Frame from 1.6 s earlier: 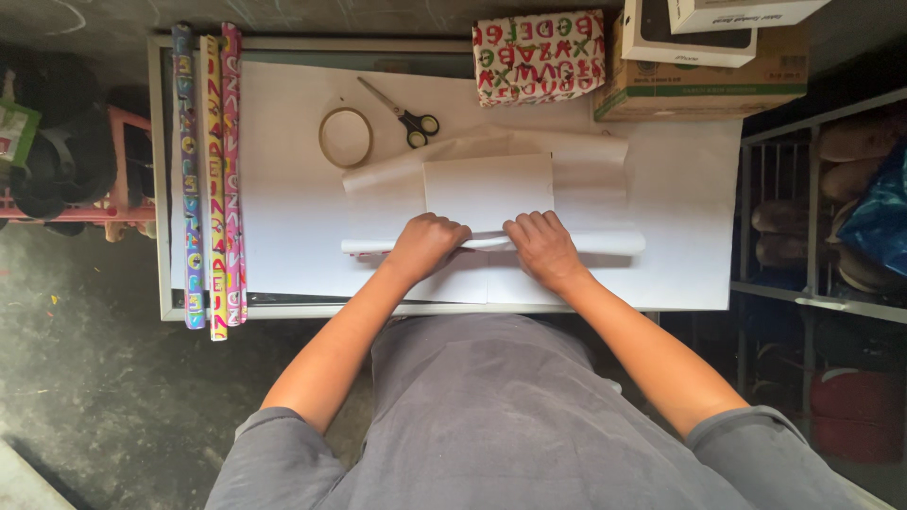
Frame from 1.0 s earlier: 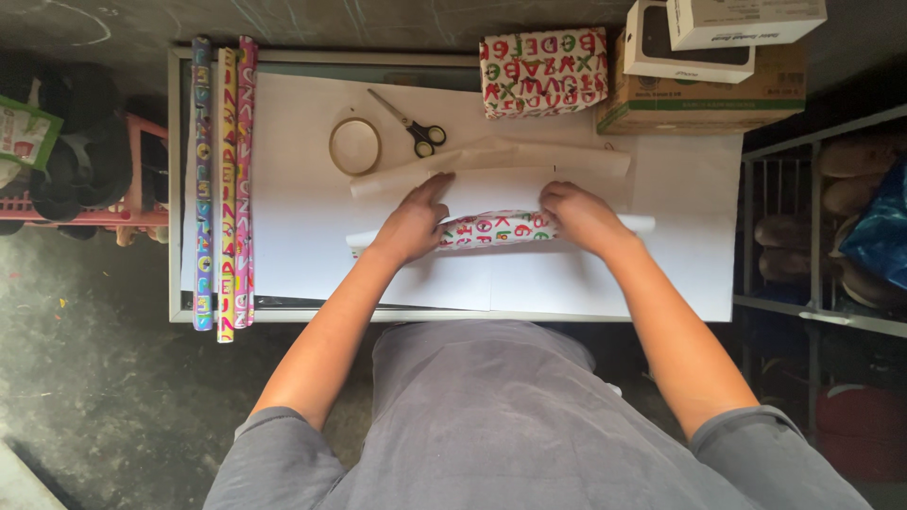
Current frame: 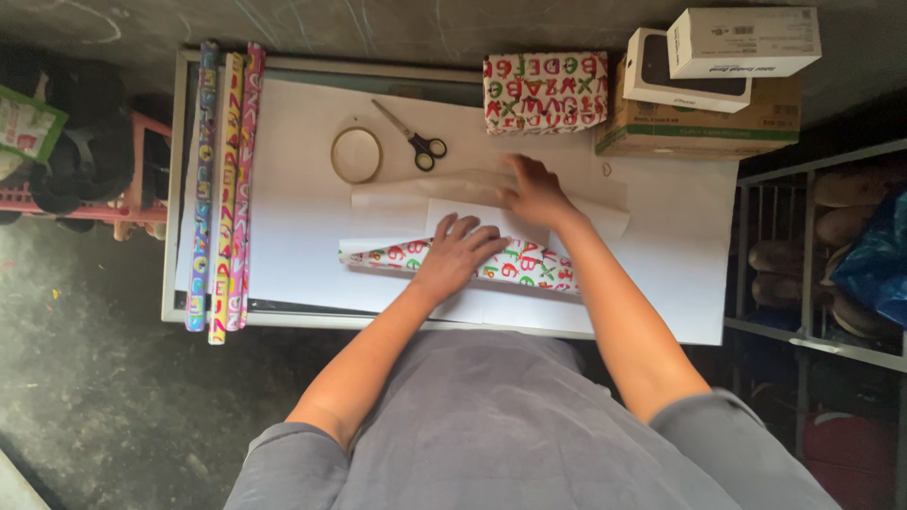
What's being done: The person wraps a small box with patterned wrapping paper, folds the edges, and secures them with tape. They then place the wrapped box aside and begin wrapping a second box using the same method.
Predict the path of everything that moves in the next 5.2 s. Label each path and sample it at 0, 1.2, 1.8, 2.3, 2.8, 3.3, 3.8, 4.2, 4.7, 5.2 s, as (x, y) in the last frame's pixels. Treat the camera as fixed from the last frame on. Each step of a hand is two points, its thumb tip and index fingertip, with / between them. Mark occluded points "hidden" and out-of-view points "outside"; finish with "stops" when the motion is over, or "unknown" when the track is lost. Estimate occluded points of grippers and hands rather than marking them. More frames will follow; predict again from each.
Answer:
small white box: (485, 218) (502, 242) (470, 240) (459, 240) (485, 256) (485, 261) (500, 246) (501, 236) (485, 218) (485, 218)
alphabet-patterned wrapping paper sheet: (493, 248) (486, 258) (480, 262) (482, 261) (491, 264) (485, 260) (491, 255) (495, 255) (482, 259) (483, 238)
left hand: (478, 258)/(505, 240) (485, 259)/(472, 219) (478, 255)/(462, 218) (433, 217)/(429, 204) (449, 277)/(418, 267) (462, 269)/(456, 221) (451, 210)/(464, 178) (469, 192)/(489, 173) (453, 187)/(465, 177) (424, 161)/(436, 147)
right hand: (497, 199)/(503, 163) (471, 189)/(473, 188) (484, 245)/(484, 230) (486, 248)/(490, 228) (507, 294)/(519, 214) (505, 243)/(521, 256) (527, 234)/(543, 231) (522, 222)/(532, 215) (503, 179)/(499, 165) (516, 168)/(518, 165)

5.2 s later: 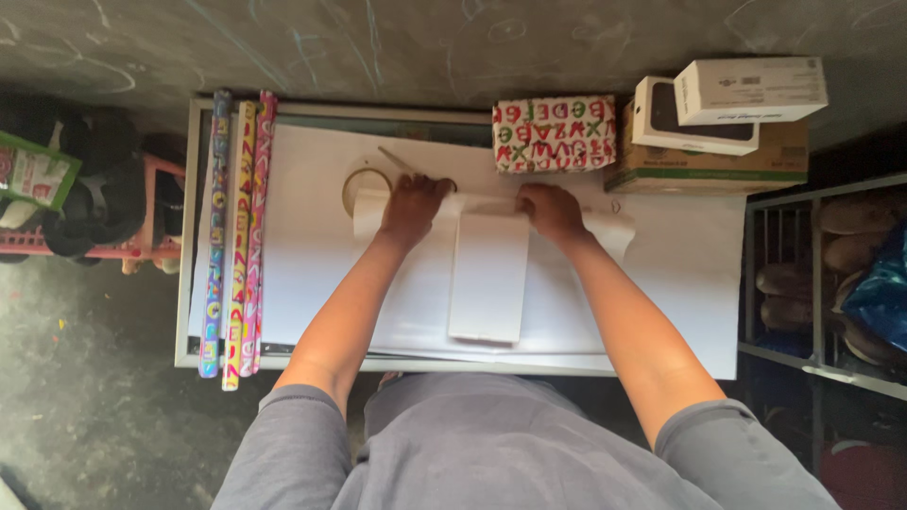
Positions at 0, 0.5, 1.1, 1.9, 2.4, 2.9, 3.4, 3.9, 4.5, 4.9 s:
small white box: (489, 276) (489, 276) (487, 267) (489, 261) (489, 261) (489, 261) (489, 261) (489, 261) (498, 242) (502, 254)
alphabet-patterned wrapping paper sheet: (488, 275) (488, 265) (489, 263) (491, 265) (492, 262) (492, 263) (491, 271) (494, 269) (500, 261) (500, 261)
left hand: (428, 201)/(440, 187) (466, 318)/(441, 261) (465, 333)/(453, 268) (443, 341)/(437, 317) (437, 328)/(444, 323) (441, 326)/(441, 323) (446, 349)/(459, 340) (415, 352)/(456, 337) (440, 310)/(456, 266) (454, 299)/(459, 287)
right hand: (520, 205)/(521, 202) (508, 297)/(537, 259) (491, 339)/(526, 272) (512, 346)/(523, 322) (512, 324)/(527, 319) (528, 338)/(523, 323) (540, 358)/(508, 338) (552, 355)/(515, 334) (524, 281)/(519, 285) (518, 297)/(520, 290)

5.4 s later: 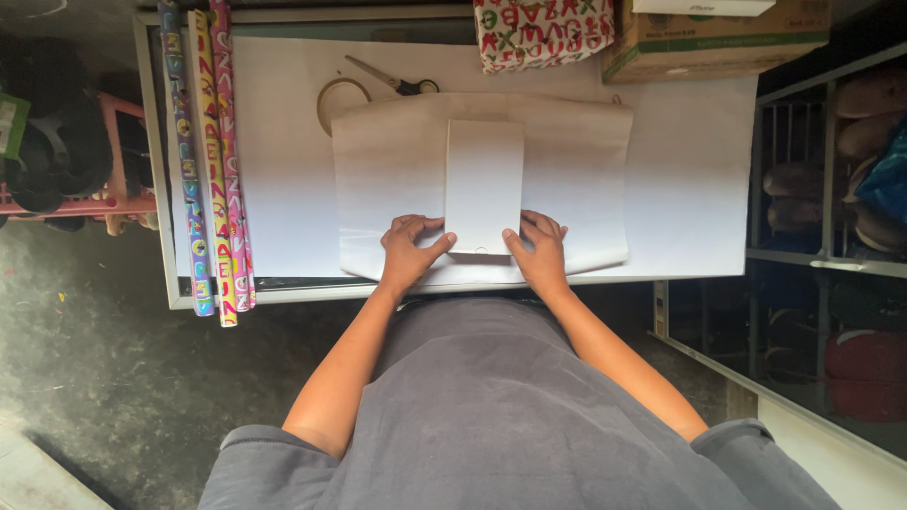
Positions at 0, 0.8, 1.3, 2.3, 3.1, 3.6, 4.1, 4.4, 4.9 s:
alphabet-patterned wrapping paper sheet: (482, 188) (482, 188) (484, 197) (475, 196) (501, 193) (510, 187) (511, 188) (510, 187) (503, 190)
left hand: (453, 241)/(441, 225) (456, 249)/(442, 230) (376, 198)/(355, 183) (416, 160)/(409, 92) (474, 147)/(496, 105) (476, 208)/(470, 169) (475, 221)/(462, 170) (479, 205)/(461, 153) (438, 97)/(442, 98)
right hand: (504, 234)/(511, 223) (445, 211)/(449, 168) (443, 208)/(451, 164) (445, 213)/(452, 170) (491, 209)/(480, 206) (509, 202)/(527, 205) (507, 208)/(508, 199) stops

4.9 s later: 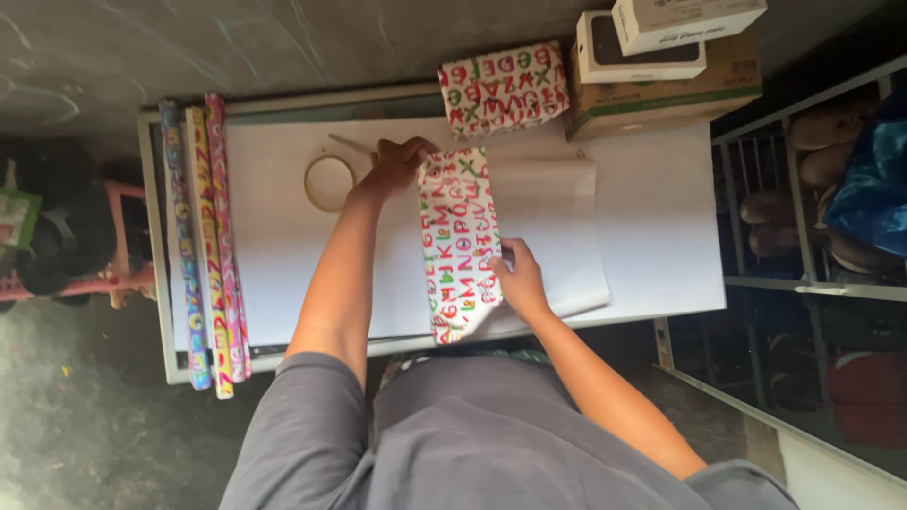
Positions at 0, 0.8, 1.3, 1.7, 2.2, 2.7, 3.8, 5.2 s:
left hand: (425, 153)/(429, 153) (432, 255)/(407, 219) (437, 264)/(443, 230) (450, 285)/(414, 238) (447, 327)/(441, 276) (445, 342)/(461, 299) (449, 279)/(425, 233) (462, 317)/(453, 250)
right hand: (492, 259)/(497, 242) (490, 259)/(498, 248) (490, 259)/(498, 247) (486, 262)/(499, 246) (496, 265)/(504, 246) (492, 270)/(497, 249) (477, 272)/(481, 275) (473, 281)/(480, 268)

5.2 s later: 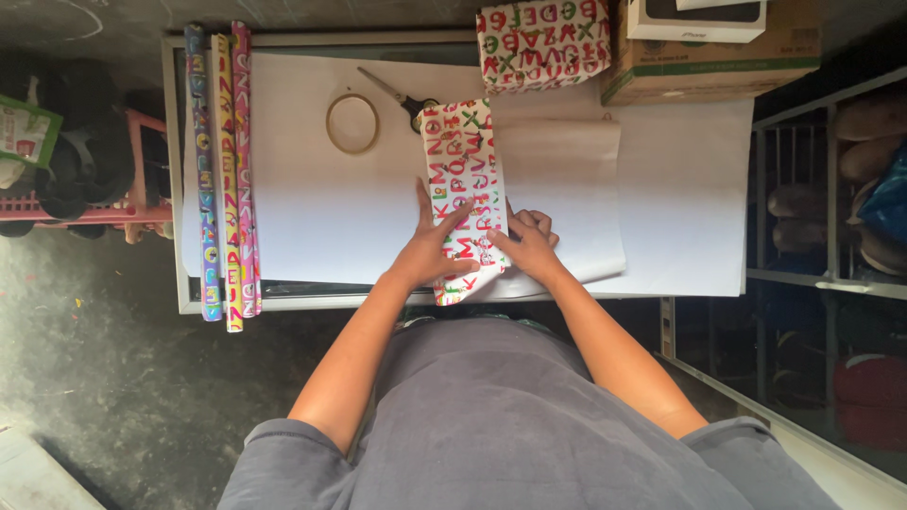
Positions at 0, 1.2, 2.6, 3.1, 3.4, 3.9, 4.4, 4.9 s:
left hand: (475, 271)/(472, 203) (440, 295)/(467, 267) (490, 194)/(471, 152) (499, 207)/(497, 164) (498, 203)/(496, 161) (493, 202)/(486, 156) (450, 136)/(407, 100) (437, 111)/(427, 110)
right hand: (488, 240)/(496, 229) (488, 233)/(498, 207) (492, 238)/(497, 228) (493, 241)/(499, 228) (488, 237)/(497, 224) (487, 238)/(496, 230) (487, 238)/(492, 191) (486, 239)/(491, 193)

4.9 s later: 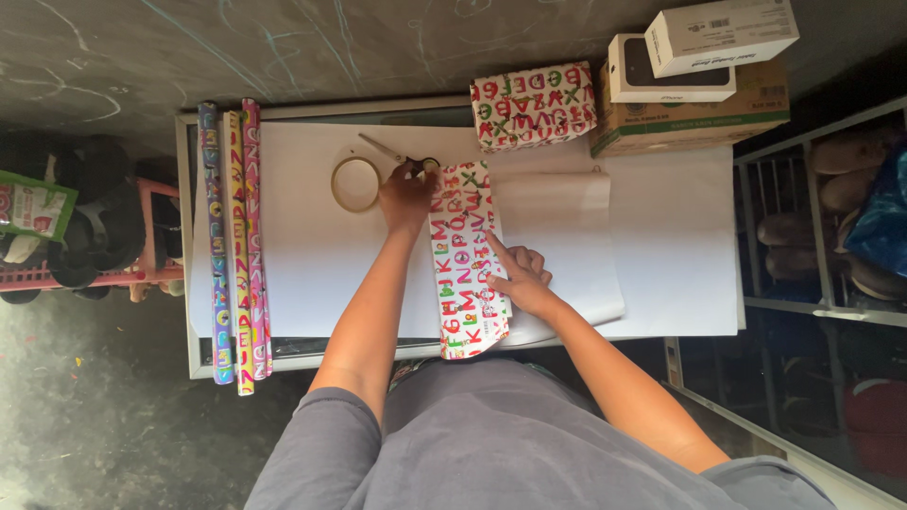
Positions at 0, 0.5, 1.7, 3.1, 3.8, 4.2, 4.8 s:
black-handled scissors: (402, 160) (402, 160) (402, 160) (402, 160) (402, 160) (402, 155) (372, 121)
left hand: (435, 168)/(426, 167) (473, 263)/(476, 234) (476, 257)/(477, 226) (456, 277)/(464, 230) (463, 280)/(459, 240) (460, 279)/(454, 230) (460, 275)/(457, 230)
right hand: (487, 285)/(490, 240) (486, 281)/(490, 236) (480, 273)/(480, 232) (475, 266)/(478, 241) (421, 177)/(427, 172) (419, 172)/(422, 164) (396, 140)/(398, 124)

